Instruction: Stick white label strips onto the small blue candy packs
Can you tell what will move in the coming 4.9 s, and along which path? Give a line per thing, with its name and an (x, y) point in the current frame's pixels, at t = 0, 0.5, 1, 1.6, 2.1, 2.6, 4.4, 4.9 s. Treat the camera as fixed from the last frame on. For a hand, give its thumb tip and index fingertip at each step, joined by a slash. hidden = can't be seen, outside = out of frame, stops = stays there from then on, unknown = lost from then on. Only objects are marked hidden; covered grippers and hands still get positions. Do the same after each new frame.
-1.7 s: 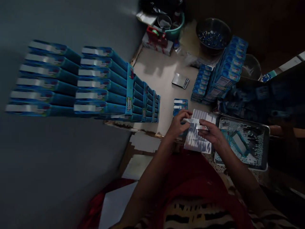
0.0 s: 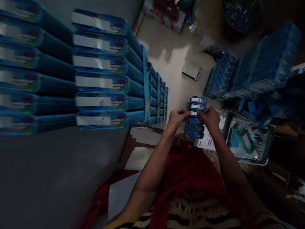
left hand: (191, 112)/(187, 115) (184, 110)/(179, 110) (221, 127)/(213, 123) (226, 122)/(218, 121) unknown
right hand: (198, 112)/(202, 114) (212, 107)/(216, 116) (226, 114)/(223, 123) (251, 129)/(249, 127) (256, 94)/(261, 88) (251, 120)/(251, 113) (300, 120)/(295, 119) (291, 119)/(289, 116)

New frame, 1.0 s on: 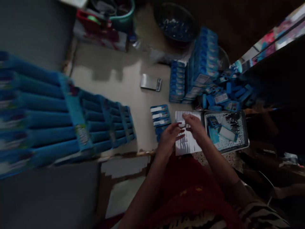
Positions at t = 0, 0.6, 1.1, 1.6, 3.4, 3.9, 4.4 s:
left hand: (182, 126)/(180, 125) (185, 120)/(179, 122) unknown
right hand: (181, 113)/(187, 122) (219, 118)/(218, 117) (216, 87)/(219, 80) (218, 110)/(216, 104) (256, 97)/(253, 98) (251, 99)/(250, 97) (262, 113)/(254, 113)

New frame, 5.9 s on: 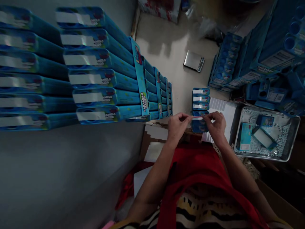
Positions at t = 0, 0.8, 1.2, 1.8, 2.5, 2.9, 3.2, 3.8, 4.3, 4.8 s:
sheet of label strips: (220, 120) (220, 120) (220, 120) (220, 120) (222, 123) (220, 127) stops
left hand: (192, 116)/(190, 118) (191, 113)/(190, 115) (192, 114)/(190, 115) (191, 130)/(187, 130) (220, 108)/(220, 101) (217, 109)/(216, 110) (216, 108)/(215, 109) (218, 112)/(218, 112) (215, 110)/(215, 111) (215, 110)/(216, 111)
right hand: (204, 115)/(205, 121) (203, 112)/(204, 117) (202, 114)/(207, 115) (208, 123)/(211, 114) (229, 122)/(228, 119) (233, 117)/(229, 114) (227, 114)/(223, 107) (226, 112)/(224, 113) (221, 116)/(218, 110) (224, 120)/(222, 120)

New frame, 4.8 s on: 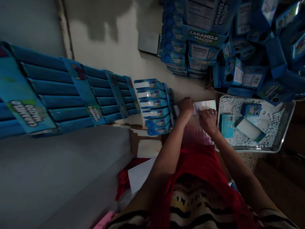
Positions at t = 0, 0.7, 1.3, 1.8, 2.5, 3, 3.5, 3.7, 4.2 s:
white label strip: hidden (187, 140) (145, 128) (119, 144) (141, 128) (144, 126) (147, 126) stops
left hand: (192, 103)/(194, 104) (181, 131)/(185, 129) (138, 123)/(140, 125) (107, 133)/(141, 129) (137, 124)/(142, 125) (139, 123)/(144, 124) (152, 120)/(150, 117) (137, 131)/(142, 127) (140, 147)/(148, 143)
right hand: (201, 115)/(200, 114) (193, 137)/(199, 138) (157, 121)/(164, 124) (129, 144)/(145, 144) (156, 121)/(164, 124) (157, 120)/(165, 123) (157, 120)/(171, 117) (155, 121)/(170, 120) (145, 140)/(163, 131)

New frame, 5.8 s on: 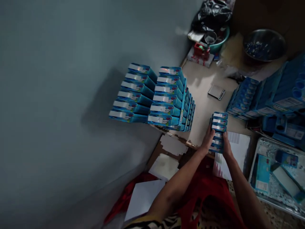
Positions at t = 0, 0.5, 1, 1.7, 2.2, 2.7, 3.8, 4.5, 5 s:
carton of six blue candy packs: (218, 132) (208, 99) (201, 100) stops
white label strip: (217, 127) (207, 93) (199, 97) stops
white label strip: (216, 134) (207, 115) (200, 102) stops
white label strip: (216, 142) (207, 107) (202, 107) stops
white label strip: (215, 149) (205, 112) (202, 113) stops
white label strip: hidden hidden hidden hidden hidden hidden (240, 150) (228, 135) (213, 118)
right hand: (224, 132)/(220, 126) (211, 97)/(209, 94) (202, 97)/(203, 95) (246, 148)/(245, 144) (247, 147)/(244, 142) (242, 147)/(240, 140) (245, 151)/(245, 153) (230, 132)/(231, 134) (217, 118)/(216, 120)

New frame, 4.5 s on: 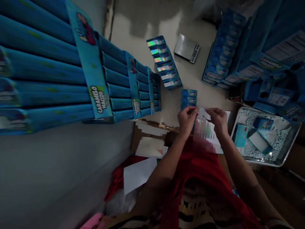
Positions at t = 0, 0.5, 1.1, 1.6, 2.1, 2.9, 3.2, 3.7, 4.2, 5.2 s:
white label strip: (204, 113) (185, 92) stops
white label strip: hidden hidden hidden (189, 104) (183, 100) stops
left hand: (199, 107)/(198, 109) (181, 90)/(182, 91) (182, 89)/(184, 91) (186, 103)/(188, 107) (179, 98)/(179, 102) (181, 97)/(178, 100) (171, 119)/(172, 120) (225, 115)/(225, 113) (223, 113)/(225, 114) (224, 112)/(225, 114)
right hand: (206, 109)/(208, 111) (191, 91)/(191, 94) (193, 91)/(199, 94) (188, 85)/(197, 94) (190, 98)/(196, 99) (191, 97)/(198, 94) (214, 117)/(214, 115) (229, 123)/(227, 120) (233, 121)/(230, 115) (228, 120)/(229, 113)

